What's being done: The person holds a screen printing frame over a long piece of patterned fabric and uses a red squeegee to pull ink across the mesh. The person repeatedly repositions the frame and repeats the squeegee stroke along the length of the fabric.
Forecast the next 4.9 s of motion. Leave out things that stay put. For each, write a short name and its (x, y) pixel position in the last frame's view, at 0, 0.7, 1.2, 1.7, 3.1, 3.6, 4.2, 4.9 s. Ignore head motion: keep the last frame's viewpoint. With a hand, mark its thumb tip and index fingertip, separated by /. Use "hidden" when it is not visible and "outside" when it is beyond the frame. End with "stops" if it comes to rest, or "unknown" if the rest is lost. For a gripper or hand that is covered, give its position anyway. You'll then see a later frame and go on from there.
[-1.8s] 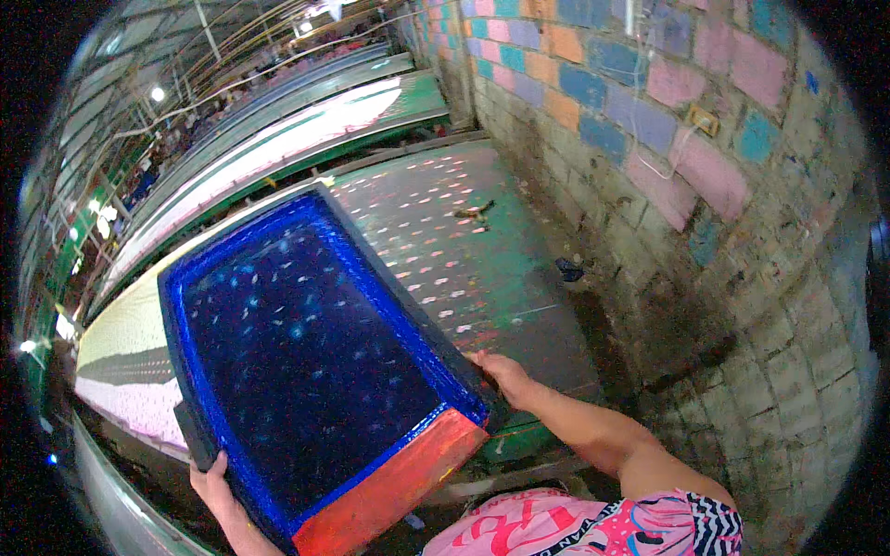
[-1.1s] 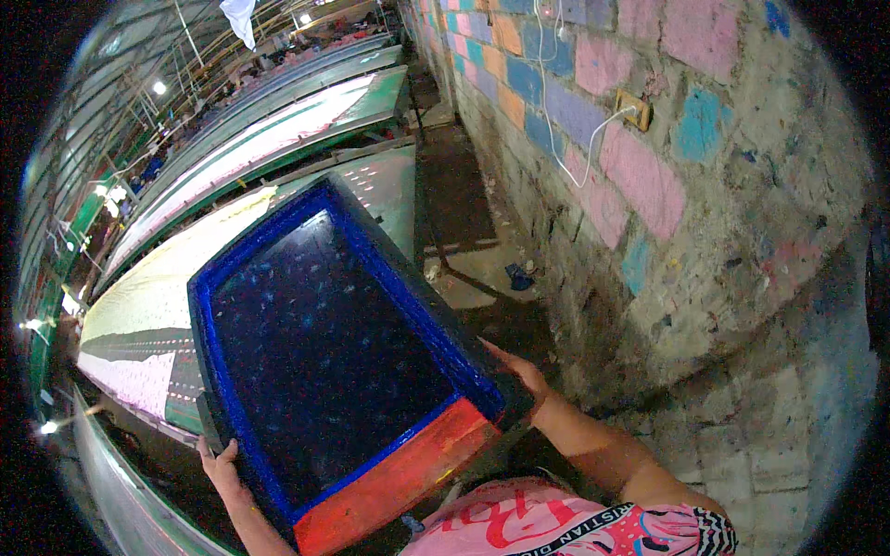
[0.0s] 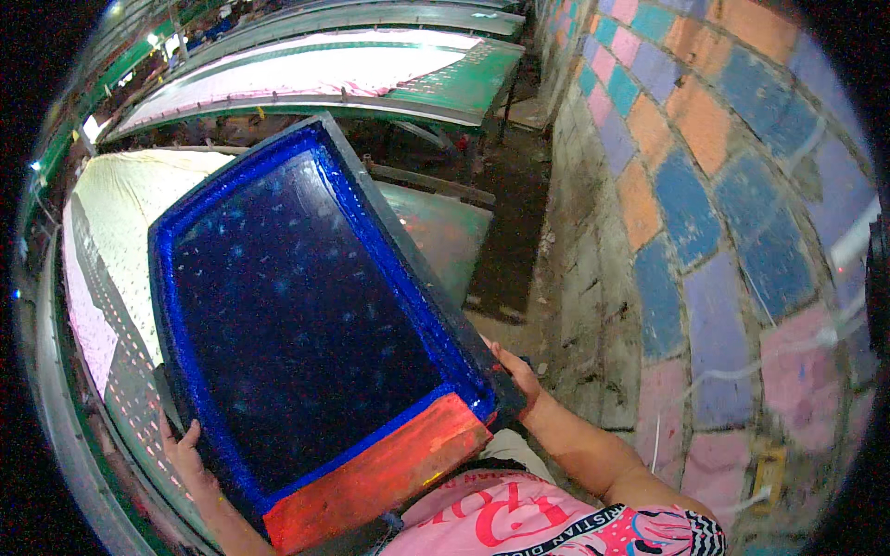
blue-inked screen printing frame: (306, 320) (386, 173) (427, 105) (456, 71) (477, 45) (508, 35) (501, 47) (461, 58)
red squeegee: (378, 475) (486, 226) (501, 127) (519, 81) (528, 42) (541, 41) (515, 46) (480, 45)
left hand: (195, 423)/(168, 401) (314, 219)/(270, 216) (384, 109)/(347, 109) (426, 69)/(408, 63) (495, 43)/(482, 42) (560, 46)/(559, 45) (556, 62)/(560, 66) (510, 60)/(514, 63)
right hand: (491, 341)/(458, 327) (532, 149)/(513, 155) (545, 93)/(528, 97) (542, 57)/(530, 58) (513, 30)/(510, 33) (501, 26)/(500, 31) (468, 26)/(467, 34) (432, 32)/(430, 43)

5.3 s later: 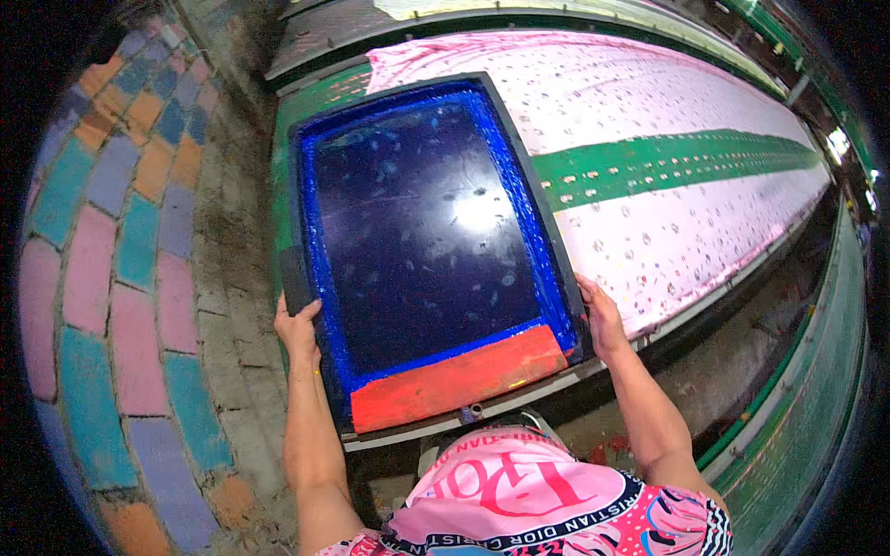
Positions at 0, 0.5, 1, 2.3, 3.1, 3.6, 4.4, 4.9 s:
red squeegee: (459, 381) (456, 380) (459, 367) (420, 226) (406, 133) (422, 202) (460, 375) (457, 377)
left hand: (317, 303)/(296, 282) (322, 299)/(307, 285) (328, 266)/(310, 244) (317, 281)/(300, 259) (317, 285)/(297, 263) (316, 275)/(294, 258) (318, 284)/(304, 283) (309, 291)/(297, 297)
right hand: (591, 284)/(571, 275) (501, 393)/(484, 372) (485, 371)/(459, 352) (424, 228)/(413, 222) (417, 133)/(401, 130) (433, 205)/(415, 202) (447, 397)/(445, 367) (547, 297)/(548, 258)

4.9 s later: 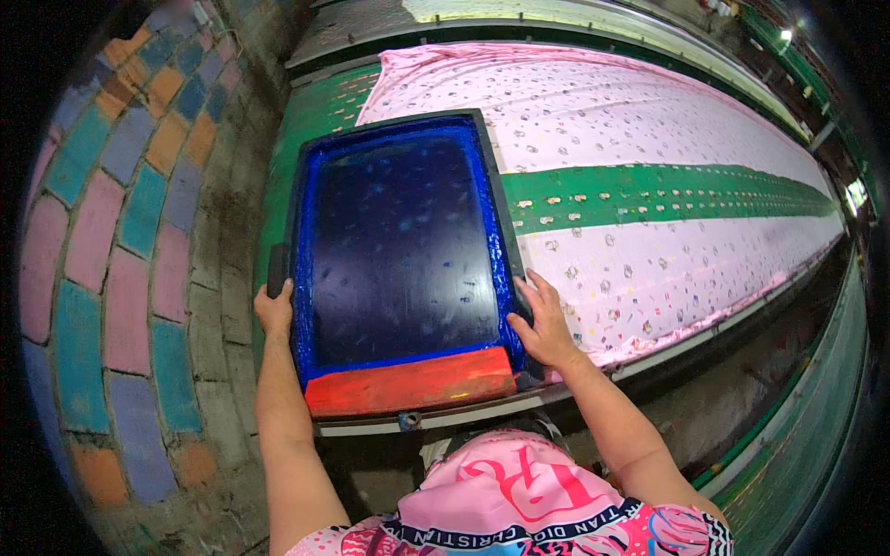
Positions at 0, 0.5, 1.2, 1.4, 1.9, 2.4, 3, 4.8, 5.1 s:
blue-inked screen printing frame: (400, 253) (408, 264) (444, 232) (516, 212) (628, 209) (642, 216) (641, 225) (635, 230) (635, 230)
red squeegee: (410, 384) (412, 391) (464, 373) (554, 341) (691, 311) (707, 307) (707, 307) (660, 185) (627, 131)
left hand: (289, 280)/(278, 284) (294, 286)/(284, 287) (302, 262)/(294, 262) (368, 228)/(356, 228) (576, 225)/(557, 221) (603, 229)/(588, 226) (602, 230)/(575, 223) (589, 205)/(581, 205) (577, 197)/(577, 206)
right hand: (508, 319)/(515, 280) (542, 292)/(545, 272) (598, 248)/(588, 217) (662, 227)/(647, 201) (732, 233)/(722, 222) (745, 238)/(732, 229) (722, 318)/(713, 305) (661, 187)/(654, 182) (633, 134)/(621, 128)

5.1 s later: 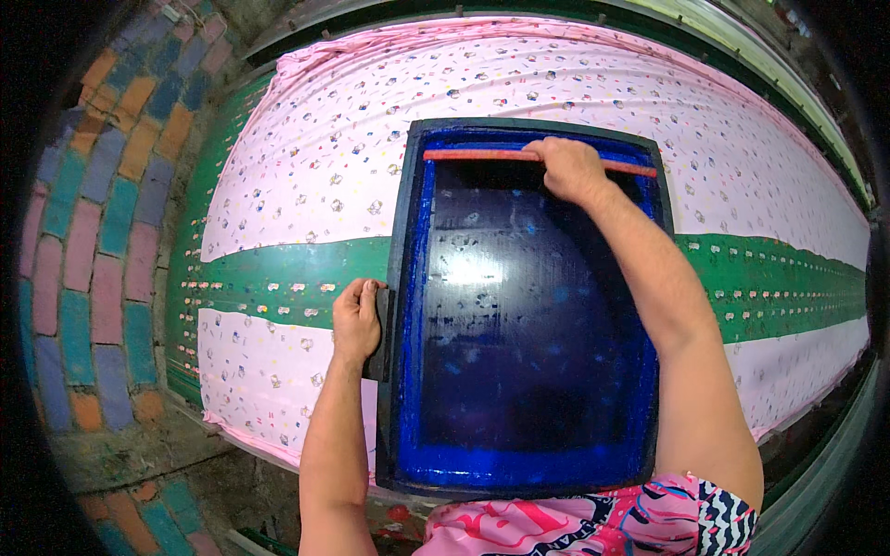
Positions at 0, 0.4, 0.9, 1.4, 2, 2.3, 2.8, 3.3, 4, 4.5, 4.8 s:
blue-inked screen printing frame: (535, 303) (535, 303) (535, 303) (538, 293) (515, 299) (523, 295) (534, 303) (606, 288) (740, 298) (750, 301) (748, 302)
red squeegee: (540, 158) (548, 147) (554, 331) (534, 467) (513, 461) (519, 463) (525, 477) (608, 461) (761, 424) (772, 419) (772, 417)
left hand: (371, 281)/(381, 287) (370, 282)/(381, 290) (376, 261)/(381, 264) (402, 298)/(376, 281) (374, 308)/(348, 296) (376, 314)/(353, 301) (375, 317)/(356, 304) (443, 303)/(426, 284) (717, 327)/(700, 307) (738, 328)/(726, 311) (733, 326)/(718, 311)
right hand: (550, 165)/(532, 152) (563, 156)/(540, 147) (564, 339)/(542, 323) (525, 477)/(525, 459) (618, 444)/(636, 413) (638, 408)/(661, 374) (672, 408)/(669, 378) (754, 383)/(754, 343) (818, 353)/(809, 336) (821, 357)/(813, 341) (809, 368)/(812, 348)

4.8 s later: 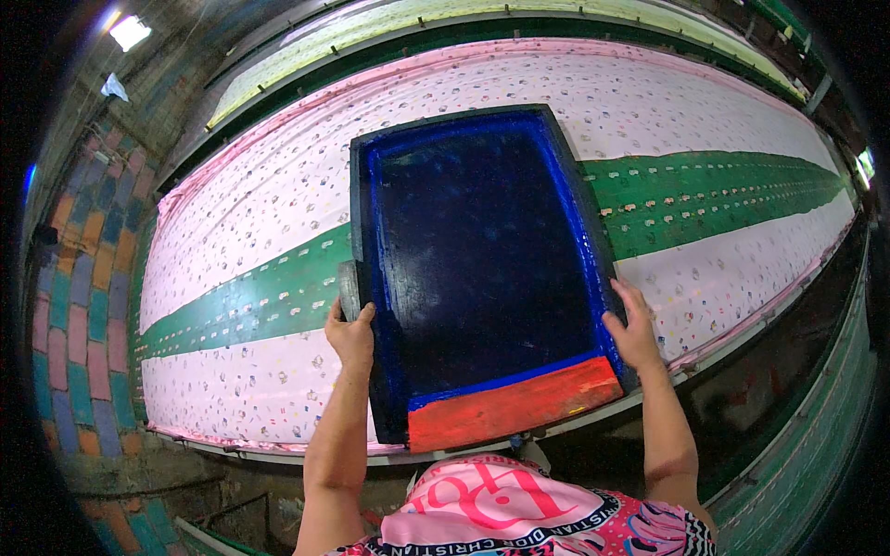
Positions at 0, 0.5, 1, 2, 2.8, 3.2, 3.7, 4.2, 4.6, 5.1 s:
red squeegee: (517, 406) (517, 403) (520, 402) (500, 329) (459, 137) (468, 170) (502, 327) (528, 391) (529, 400) (527, 400)
left hand: (371, 304)/(350, 294) (370, 269)/(351, 250) (380, 267)/(377, 258) (372, 280)/(367, 268) (349, 270)/(354, 271) (348, 269)/(354, 271) (340, 252)/(341, 249) outside outside (524, 272)/(513, 232)
right hand: (605, 319)/(610, 286) (550, 414)/(526, 396) (536, 407)/(513, 394) (500, 338)/(485, 325) (467, 138)/(450, 137) (475, 173)/(460, 172) (511, 328)/(491, 323) (498, 426)/(504, 394) (559, 427)/(555, 398) (623, 351)/(626, 313)

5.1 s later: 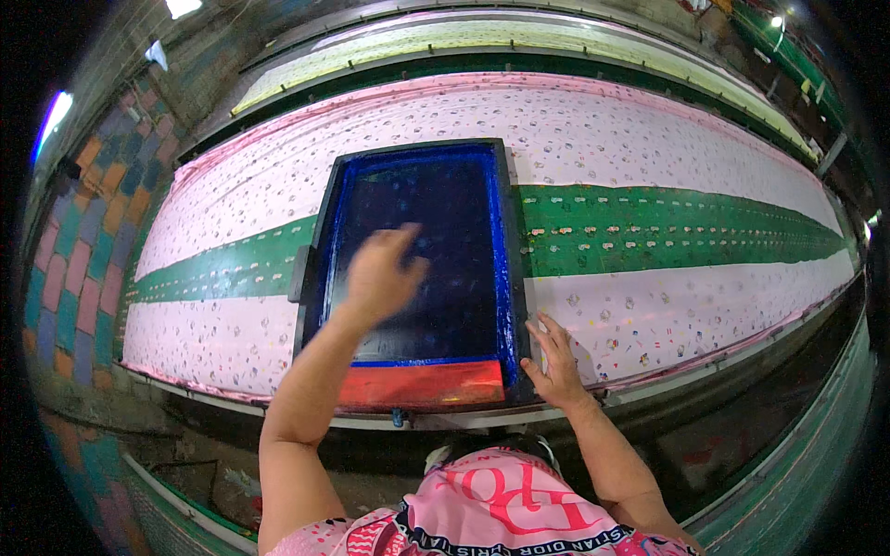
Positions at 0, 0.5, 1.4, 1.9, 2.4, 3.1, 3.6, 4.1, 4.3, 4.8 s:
blue-inked screen printing frame: (417, 267) (430, 277) (470, 239) (620, 231) (664, 243) (663, 254) stops
red squeegee: (414, 385) (415, 396) (481, 371) (655, 339) (704, 343) (705, 343) (706, 334) (707, 342) (707, 344) (705, 332)
left hand: (419, 264)/(413, 229) (314, 259)/(301, 254) (340, 235)/(340, 234) (512, 216)/(500, 208) (598, 240)/(590, 233) (605, 244)/(591, 238) (607, 236)/(595, 227) (607, 235)/(596, 226) (609, 236)/(597, 228) (602, 242)/(592, 232)
right hand: (519, 360)/(529, 324) (524, 331)/(536, 303) (618, 271)/(608, 248) (725, 260)/(712, 247) (754, 278)/(741, 271) (725, 353)/(718, 332) (717, 340)/(706, 325) (718, 345)/(705, 335) (715, 351)/(702, 339) (705, 342)/(694, 329)

